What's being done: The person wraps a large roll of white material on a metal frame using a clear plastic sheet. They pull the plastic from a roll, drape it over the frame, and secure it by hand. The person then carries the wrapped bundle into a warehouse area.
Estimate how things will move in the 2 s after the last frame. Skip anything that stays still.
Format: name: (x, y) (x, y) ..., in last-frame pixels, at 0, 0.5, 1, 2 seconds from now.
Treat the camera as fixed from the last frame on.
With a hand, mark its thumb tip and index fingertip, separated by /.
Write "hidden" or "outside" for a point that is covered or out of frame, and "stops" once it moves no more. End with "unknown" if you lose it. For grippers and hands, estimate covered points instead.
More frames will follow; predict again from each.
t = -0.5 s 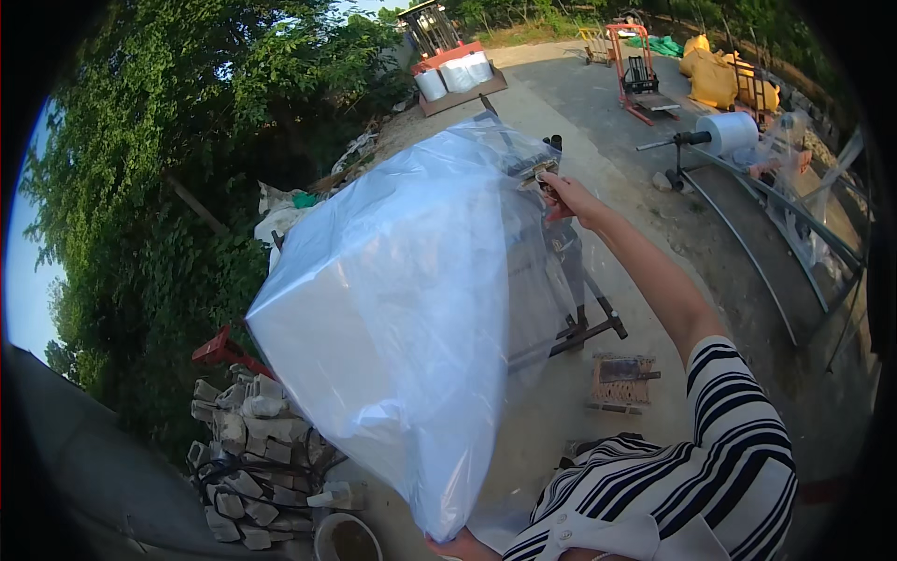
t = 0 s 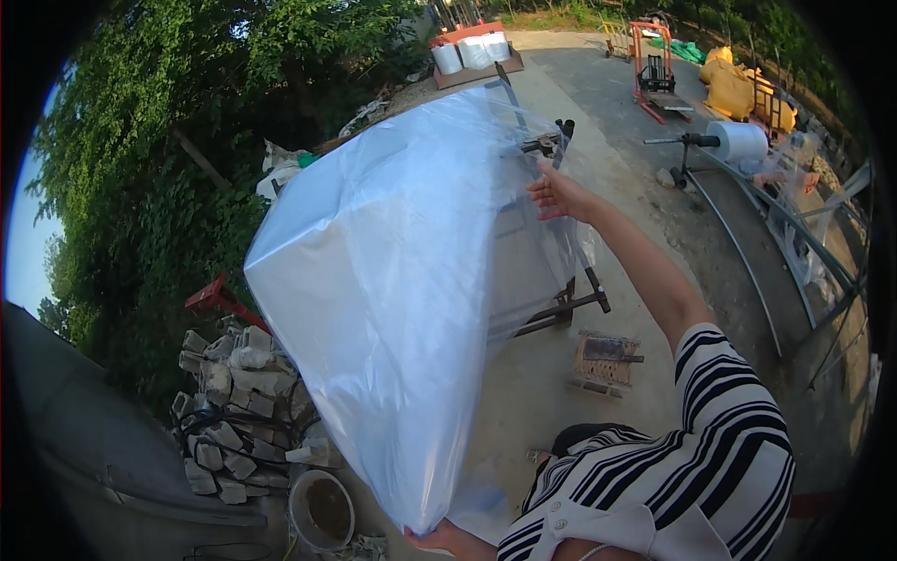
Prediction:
large translucent plastic sheet: (385, 288) (411, 375) (454, 514) hidden
left hand: (403, 532)/(399, 519) outside outside unknown
right hand: (537, 174)/(531, 200) (544, 464)/(523, 472) (591, 366)/(557, 383) unknown

